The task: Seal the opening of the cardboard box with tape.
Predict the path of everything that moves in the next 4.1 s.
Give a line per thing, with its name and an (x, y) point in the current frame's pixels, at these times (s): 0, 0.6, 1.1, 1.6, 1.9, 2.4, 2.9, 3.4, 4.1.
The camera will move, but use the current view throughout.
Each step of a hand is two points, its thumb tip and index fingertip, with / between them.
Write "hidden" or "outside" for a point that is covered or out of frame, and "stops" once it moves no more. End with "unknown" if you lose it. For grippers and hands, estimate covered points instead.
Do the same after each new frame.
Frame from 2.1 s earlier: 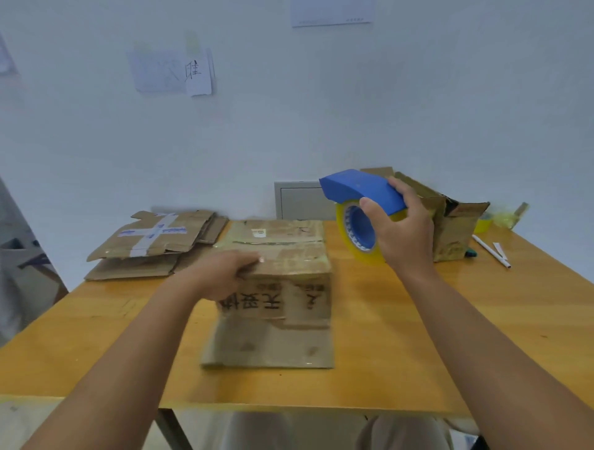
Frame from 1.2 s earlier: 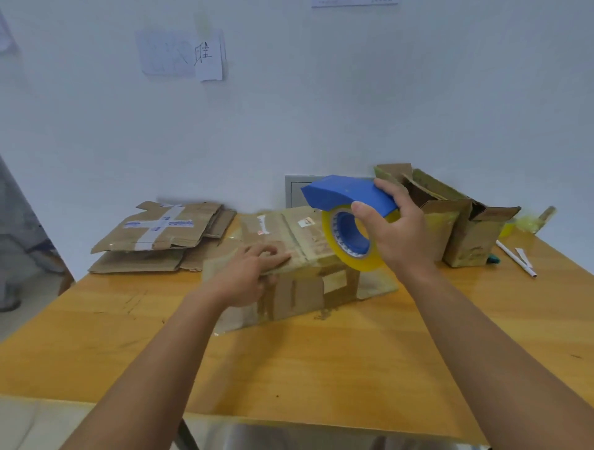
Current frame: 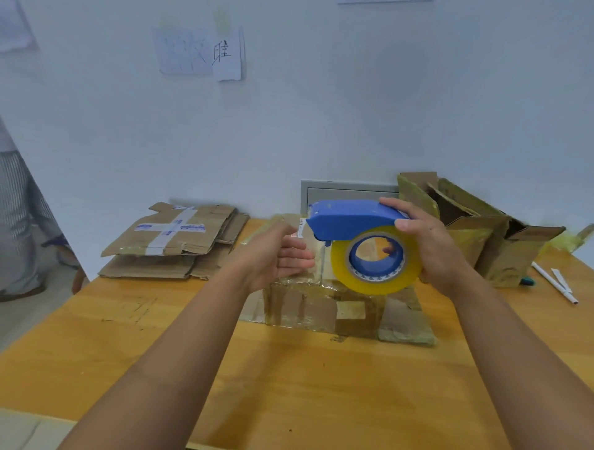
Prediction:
brown cardboard box with printed characters: (320, 288) (320, 288) (320, 288) (320, 288) (320, 288) (313, 289) (312, 293) (318, 288) (339, 277)
blue tape dispenser with yellow roll: (368, 244) (369, 244) (396, 244) (374, 256) (373, 258) (370, 261) (368, 262) (380, 262) (417, 271)
left hand: (295, 230)/(306, 248) (312, 241)/(310, 242) (278, 237)/(271, 244) (264, 264)/(250, 246) (266, 270)/(257, 260) (267, 268)/(245, 260) (293, 290)/(291, 276) (291, 286)/(292, 278) (326, 287)/(328, 273)
right hand: (397, 222)/(379, 202) (394, 228)/(381, 203) (408, 228)/(390, 197) (377, 236)/(353, 210) (373, 239)/(350, 216) (368, 240)/(347, 218) (364, 238)/(344, 217) (380, 238)/(360, 219) (416, 243)/(394, 228)

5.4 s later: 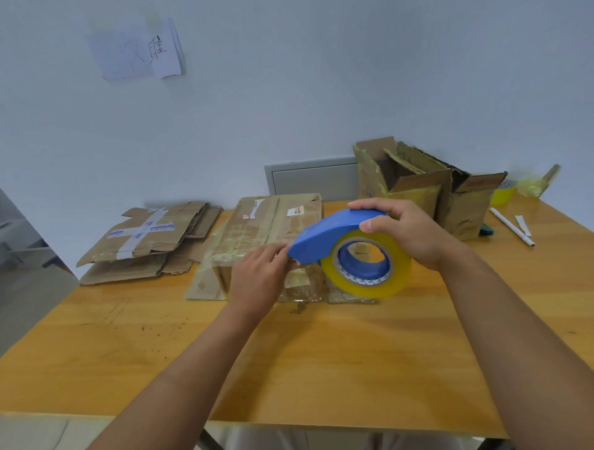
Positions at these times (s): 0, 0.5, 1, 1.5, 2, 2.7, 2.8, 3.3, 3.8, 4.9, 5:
brown cardboard box with printed characters: (271, 241) (275, 240) (284, 242) (288, 244) (287, 246) (286, 244) (287, 245) (282, 240) (276, 237) (265, 237) (268, 237)
blue tape dispenser with yellow roll: (355, 251) (377, 257) (382, 256) (383, 257) (401, 257) (401, 266) (404, 259) (366, 246) (363, 241) (352, 237) (353, 237)
left hand: (294, 260)/(291, 245) (290, 264)/(293, 247) (304, 262)/(307, 249) (306, 263)/(306, 250) (303, 267)/(307, 251) (310, 264)/(309, 246) (315, 268)/(309, 249) (328, 248)/(310, 257) (325, 261)/(309, 260) (317, 257)/(304, 253) (319, 257)/(307, 251)
right hand: (361, 225)/(345, 208) (392, 242)/(366, 220) (401, 241)/(376, 217) (405, 248)/(381, 220) (425, 250)/(397, 221) (397, 248)/(382, 232) (408, 240)/(394, 221) (364, 239)/(376, 217) (358, 240)/(379, 217) (346, 242)/(371, 218) (346, 243)/(371, 218)

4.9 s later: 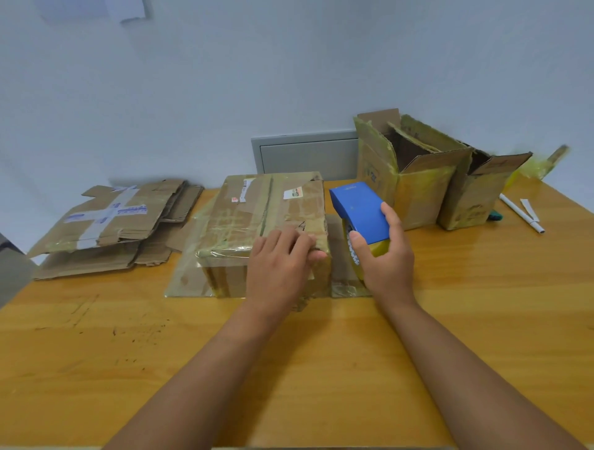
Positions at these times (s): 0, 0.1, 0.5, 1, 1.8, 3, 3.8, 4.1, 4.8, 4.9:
blue tape dispenser with yellow roll: (361, 225) (362, 225) (363, 225) (362, 225) (362, 225) (316, 177) (294, 180) (273, 183) stops
left hand: (323, 249)/(306, 244) (325, 250)/(309, 242) (327, 255)/(309, 243) (332, 255)/(312, 250) (301, 256)/(301, 234) (278, 248)/(264, 233) (264, 246)/(256, 234) (263, 250)/(255, 233) (279, 255)/(255, 237) (266, 250)/(252, 231)
right hand: (355, 232)/(383, 203) (356, 233)/(383, 203) (356, 233)/(384, 204) (356, 234)/(384, 204) (358, 233)/(384, 203) (313, 173)/(346, 143) (293, 164)/(320, 136) (269, 170)/(296, 142) stops

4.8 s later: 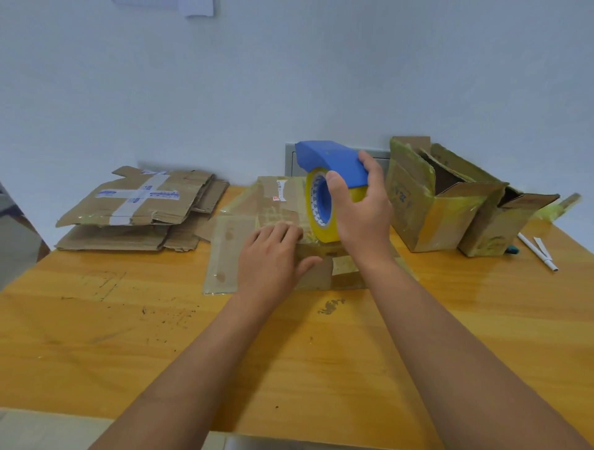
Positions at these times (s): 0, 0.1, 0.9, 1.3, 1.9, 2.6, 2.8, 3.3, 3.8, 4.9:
brown cardboard box with printed characters: (303, 234) (303, 233) (296, 235) (295, 245) stops
blue tape dispenser with yellow roll: (331, 187) (330, 187) (319, 184) (306, 189) stops
left hand: (319, 256)/(296, 237) (310, 250)/(294, 231) (286, 252)/(279, 230) (279, 244)/(281, 225) (269, 250)/(270, 231) (250, 255)/(246, 242) (249, 256)/(253, 258) (250, 251)/(255, 250) (265, 274)/(239, 234) (268, 243)/(269, 239)
right hand: (333, 173)/(359, 154) (335, 173)/(359, 154) (321, 171)/(346, 151) (315, 173)/(335, 154) stops

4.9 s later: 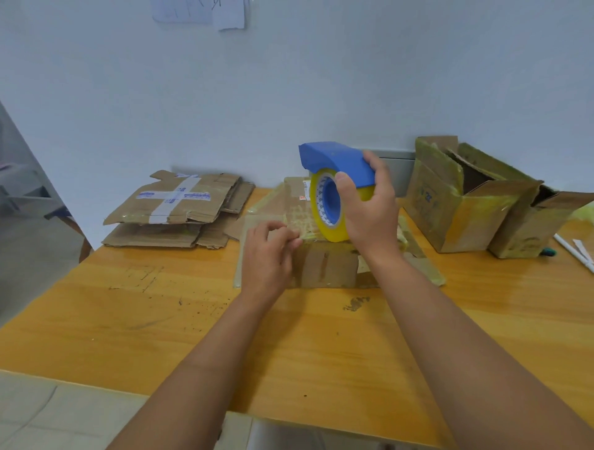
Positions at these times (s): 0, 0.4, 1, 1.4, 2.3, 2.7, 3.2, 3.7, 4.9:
brown cardboard box with printed characters: (320, 243) (321, 243) (335, 231) (341, 234) (333, 232) (333, 234) (351, 187) (345, 206) (344, 206)
blue tape dispenser with yellow roll: (336, 187) (336, 186) (426, 196) (489, 263) (511, 299) stops
left hand: (296, 240)/(296, 236) (301, 240)/(299, 241) (331, 239)/(326, 240) (339, 235)/(334, 237) (334, 221)/(341, 214) (327, 208)/(297, 188) (335, 172)/(289, 117) (313, 172)/(315, 165) (310, 192)/(280, 155)
right hand: (343, 174)/(362, 154) (341, 175)/(362, 153) (448, 184)/(462, 156) (461, 273)/(494, 229) (345, 212)/(350, 195) (356, 202)/(383, 187) (368, 156)/(416, 107) (378, 173)/(382, 170) (384, 198)/(425, 172)

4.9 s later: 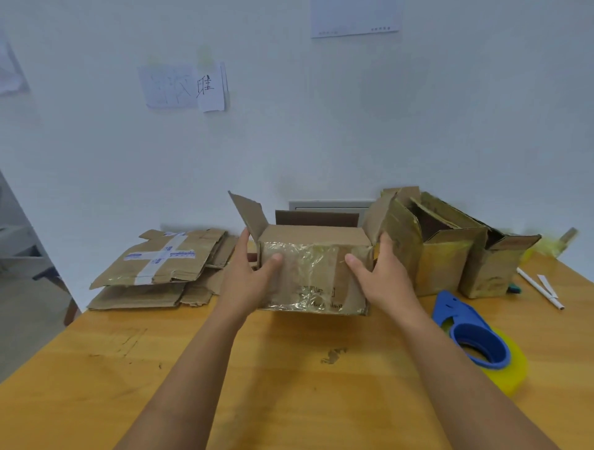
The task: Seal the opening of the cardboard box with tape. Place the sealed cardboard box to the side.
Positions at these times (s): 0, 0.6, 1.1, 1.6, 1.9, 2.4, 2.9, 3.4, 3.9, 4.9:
brown cardboard box with printed characters: (314, 262) (341, 257) (343, 255) (342, 251) (353, 245) (371, 238) (377, 241) stops
small flattened cardboard box with white label: (215, 281) (215, 281) (215, 281) (215, 281) (215, 281) (215, 281) (215, 281) (268, 275) (274, 287) (289, 274)
left hand: (279, 253)/(251, 221) (310, 269)/(287, 242) (309, 268)/(291, 248) (314, 262)/(295, 245) (323, 259)/(304, 235) (352, 264)/(328, 229) (317, 278)/(309, 246) (275, 311)/(267, 306) (255, 303)/(237, 287) (259, 288)/(255, 295)
right hand: (346, 253)/(382, 227) (371, 271)/(403, 244) (369, 274)/(401, 253) (360, 270)/(400, 245) (366, 259)/(407, 238) (365, 272)/(391, 243) (346, 285)/(359, 246) (277, 307)/(284, 279) (286, 313)/(294, 296) (309, 271)/(309, 238)

